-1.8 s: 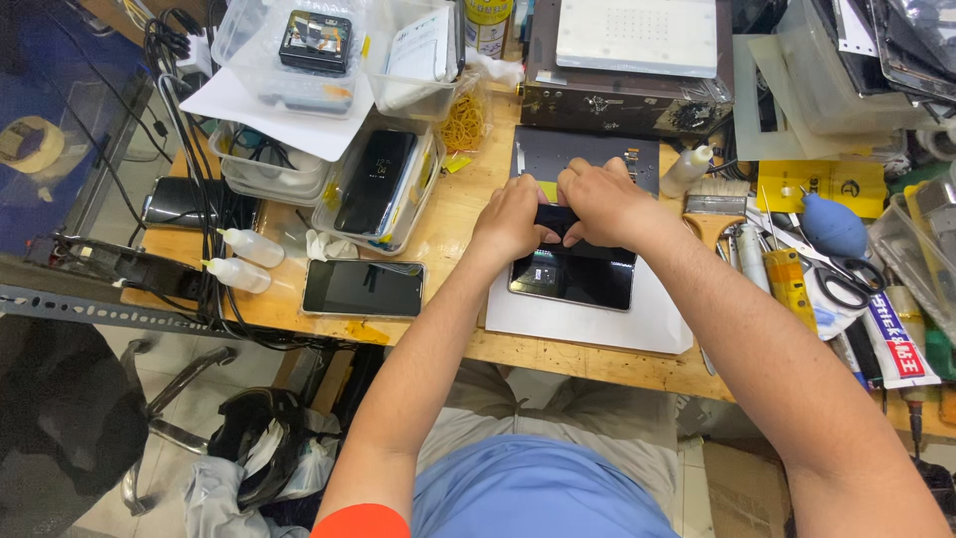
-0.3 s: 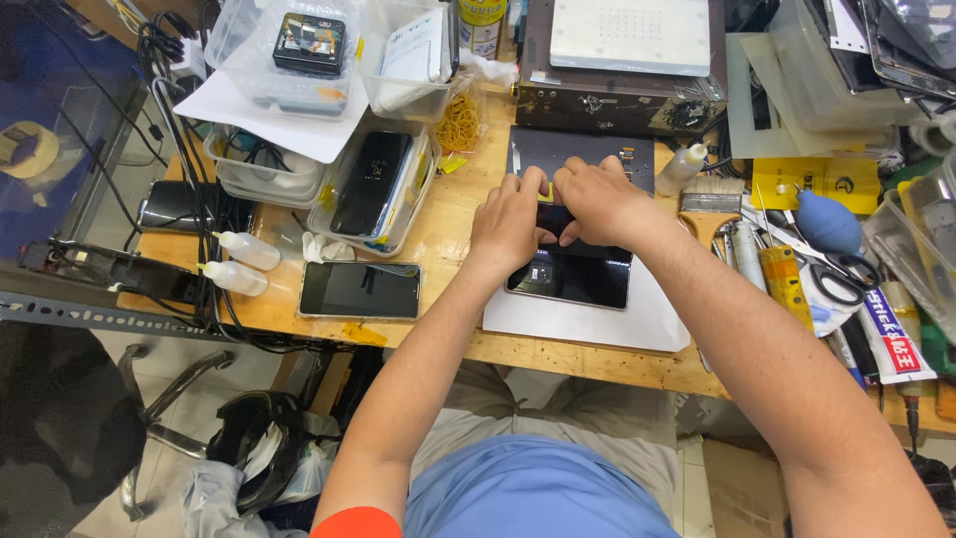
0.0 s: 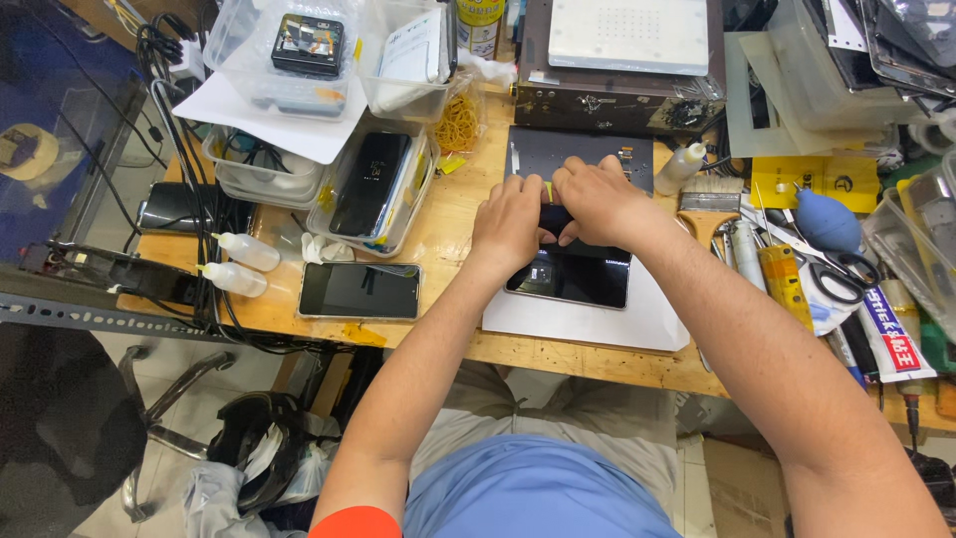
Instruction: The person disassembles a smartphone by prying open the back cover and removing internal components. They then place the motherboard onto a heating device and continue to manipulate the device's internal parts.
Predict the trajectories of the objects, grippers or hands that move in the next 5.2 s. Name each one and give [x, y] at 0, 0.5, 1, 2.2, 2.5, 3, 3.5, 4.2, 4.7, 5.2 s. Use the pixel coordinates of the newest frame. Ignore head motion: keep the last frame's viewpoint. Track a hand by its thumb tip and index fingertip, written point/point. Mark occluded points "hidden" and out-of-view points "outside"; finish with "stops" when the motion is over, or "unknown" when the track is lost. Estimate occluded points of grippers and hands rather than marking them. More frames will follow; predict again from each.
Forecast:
left hand: [551, 241]/[538, 202] [551, 243]/[543, 203] [551, 243]/[543, 204] [550, 240]/[545, 204] [552, 240]/[544, 202] [553, 242]/[555, 207] [553, 240]/[556, 207] [554, 240]/[554, 208] [554, 240]/[554, 208] [558, 248]/[555, 242]
right hand: [563, 247]/[568, 200] [577, 239]/[580, 195] [578, 241]/[580, 207] [573, 243]/[582, 204] [573, 242]/[584, 204] [575, 240]/[578, 201] [585, 242]/[588, 206] [585, 241]/[592, 211] [584, 242]/[590, 210] [588, 257]/[606, 234]

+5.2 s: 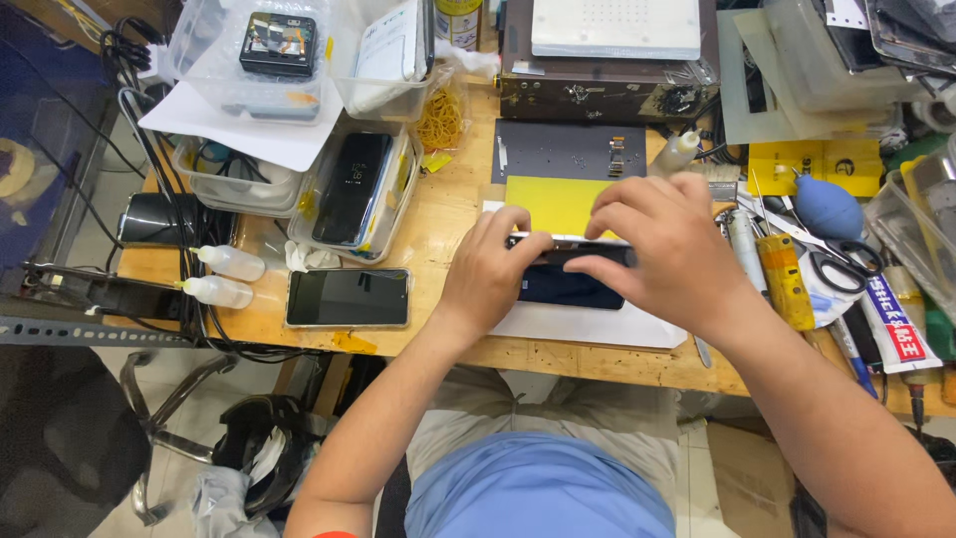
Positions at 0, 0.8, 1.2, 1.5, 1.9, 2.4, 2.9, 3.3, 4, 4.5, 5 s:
foldable smartphone: [568, 269] [578, 325] [574, 332] [568, 335] [583, 326] [590, 248] [585, 249] [591, 267] [572, 262] [563, 265] [573, 262]
needle-tip squeeze bottle: [675, 154] [675, 154] [675, 154] [675, 154] [675, 154] [675, 154] [679, 147] [772, 160] [662, 294] [646, 280] [778, 155]
thin clear plastic sheet: hidden [637, 371] [636, 396] [636, 398] [646, 379] hidden hidden hidden hidden hidden hidden
left hand: [547, 250]/[544, 244] [523, 335]/[529, 339] [530, 359]/[514, 353] [522, 346]/[526, 366] [534, 323]/[541, 346] [534, 252]/[542, 263] [519, 253]/[551, 268] [500, 266]/[554, 274] [524, 232]/[530, 241] [519, 237]/[529, 249] [533, 234]/[530, 242]
right hand: [577, 260]/[595, 236] [684, 214]/[711, 206] [604, 323]/[588, 303] [564, 333]/[554, 334] [561, 313]/[569, 314] [672, 165]/[732, 139] [657, 147]/[688, 137] [765, 150]/[806, 139] [630, 302]/[659, 263] [620, 287]/[639, 247] [760, 163]/[791, 113]

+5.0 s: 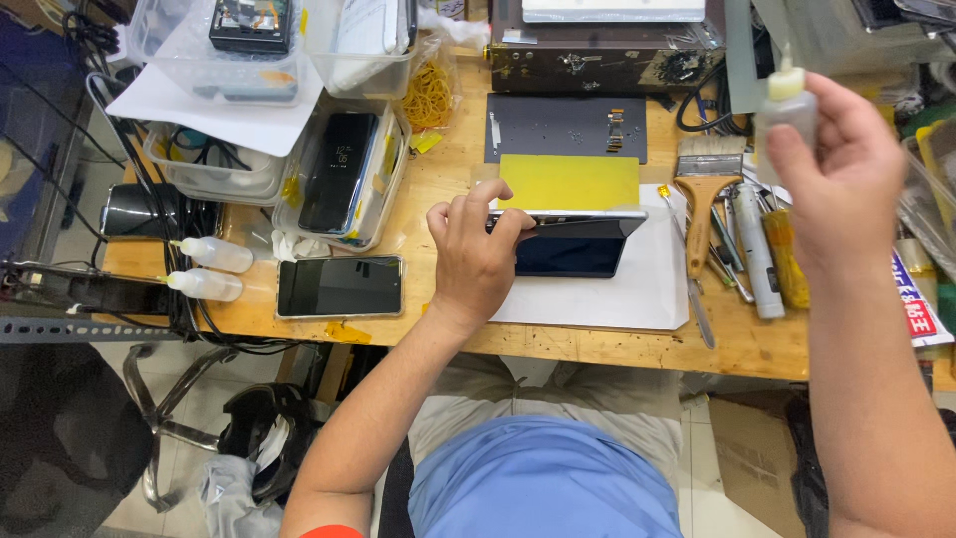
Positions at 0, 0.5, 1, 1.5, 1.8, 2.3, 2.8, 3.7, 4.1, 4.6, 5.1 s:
foldable smartphone: [568, 244] [565, 234] [553, 226] [548, 226] [548, 228] [548, 227] [548, 228] [548, 228] [548, 227] [553, 227] [559, 229]
needle-tip squeeze bottle: [786, 123] [677, 122] stops
left hand: [526, 215]/[523, 223] [520, 207]/[523, 200] [527, 213]/[523, 179] [529, 245]/[522, 180] [530, 246]/[522, 180] [531, 248]/[520, 181] [524, 237]/[519, 178] [507, 242]/[497, 164] [500, 234]/[492, 175] [503, 224]/[502, 173] [507, 223]/[504, 183]
right hand: [766, 132]/[800, 75] [658, 135]/[702, 92] [593, 228]/[600, 211] [561, 260]/[568, 249] [566, 237]/[575, 202] [558, 218]/[559, 175] [554, 219]/[564, 181] [556, 220]/[566, 181] [559, 219]/[568, 182] [568, 218]/[577, 180] [562, 225]/[582, 178]

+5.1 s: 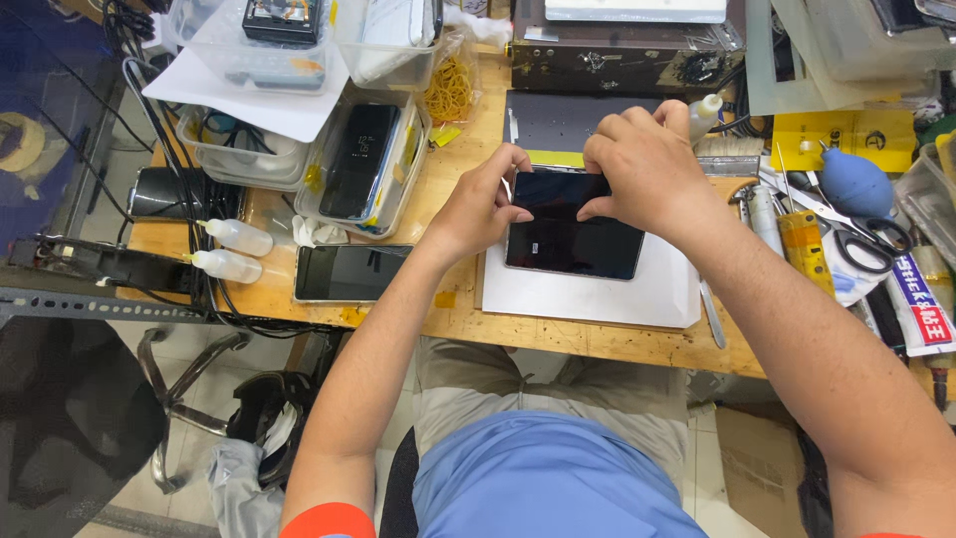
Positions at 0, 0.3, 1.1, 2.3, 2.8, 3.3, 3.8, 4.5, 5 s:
left hand: [525, 216]/[524, 177] [527, 216]/[525, 177] [528, 220]/[528, 172] [528, 220]/[526, 177] [527, 221]/[526, 178] [526, 219]/[526, 177] [528, 219]/[527, 177] [537, 219]/[514, 139] [543, 253]/[535, 224]
right hand: [579, 221]/[601, 175] [579, 226]/[604, 177] [584, 217]/[593, 183] [585, 219]/[594, 178] [584, 219]/[593, 178] [584, 220]/[594, 178] [584, 220]/[594, 176] [583, 197]/[597, 182] [607, 208]/[626, 187]

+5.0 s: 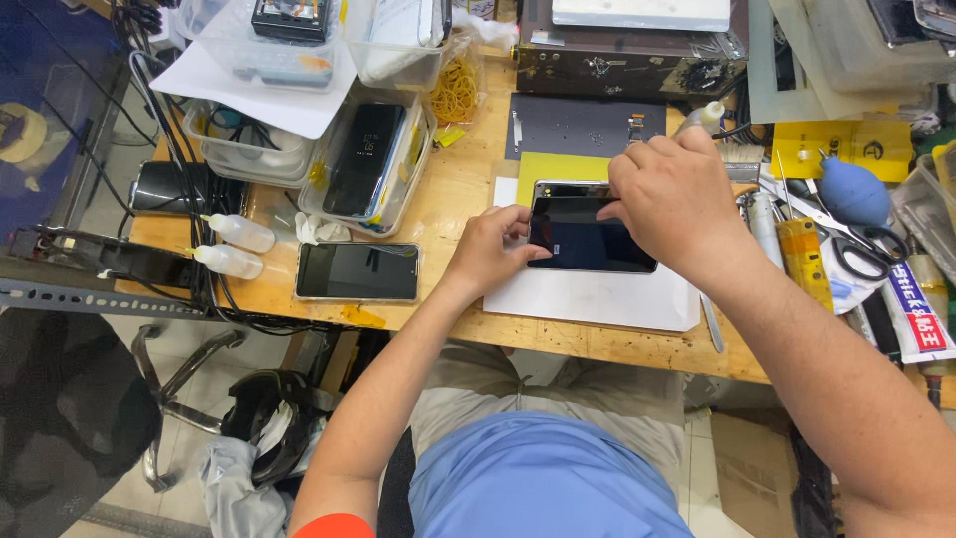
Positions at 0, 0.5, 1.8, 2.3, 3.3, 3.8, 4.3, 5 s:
foldable smartphone: [592, 227] [596, 229] [571, 220] [565, 223] [568, 228] [577, 228] [570, 272] [575, 257]
needle-tip squeeze bottle: [701, 123] [701, 123] [701, 123] [701, 123] [701, 123] [701, 123] [696, 127] [749, 318]
thin clear plastic sheet: hidden hidden hidden hidden [667, 183] [739, 197] stops
left hand: [545, 255]/[538, 225] [543, 254]/[538, 223] [555, 211]/[566, 177] [560, 231]/[575, 177] [569, 239]/[577, 196] [586, 232]/[585, 205] [575, 283]/[574, 289] [580, 262]/[573, 272]
right hand: [609, 211]/[628, 190] [620, 219]/[637, 194] [622, 262]/[619, 245] [615, 262]/[614, 239] [690, 172]/[684, 178] [725, 162]/[765, 144] [670, 132]/[707, 109] [716, 328]/[756, 293]

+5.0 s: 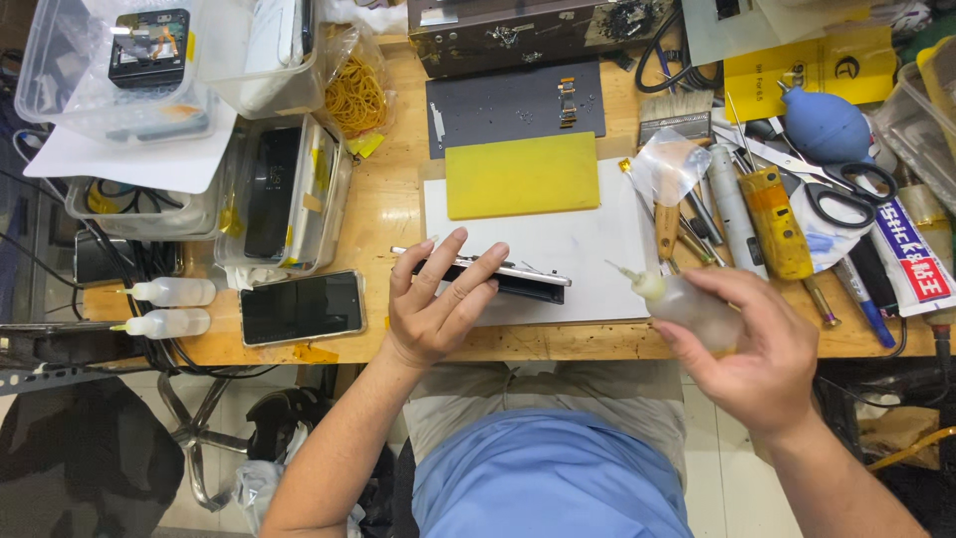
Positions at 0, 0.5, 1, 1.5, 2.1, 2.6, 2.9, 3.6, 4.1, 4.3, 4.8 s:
foldable smartphone: [484, 275] [486, 272] [485, 270] [504, 226] [495, 223] [496, 223] [496, 225] [496, 226] [496, 233] stops
needle-tip squeeze bottle: [690, 309] [654, 340] [681, 328] [634, 85] [627, 91] stops
left hand: [488, 281]/[486, 290] [489, 280]/[488, 287] [485, 276]/[486, 283] [512, 232]/[492, 195] [505, 226]/[494, 172] [507, 226]/[492, 171] [508, 228]/[495, 173] [508, 228]/[493, 175] [508, 237]/[494, 182] [507, 240]/[492, 190] [501, 241]/[484, 190]
right hand: [659, 323]/[697, 278] [620, 348]/[648, 303] [646, 335]/[677, 285] [609, 107]/[640, 68] [563, 222]/[582, 156] [561, 224]/[565, 169] [560, 225]/[567, 193] [557, 223]/[565, 197] [563, 233]/[568, 205] [562, 238]/[568, 209] [552, 231]/[553, 200]

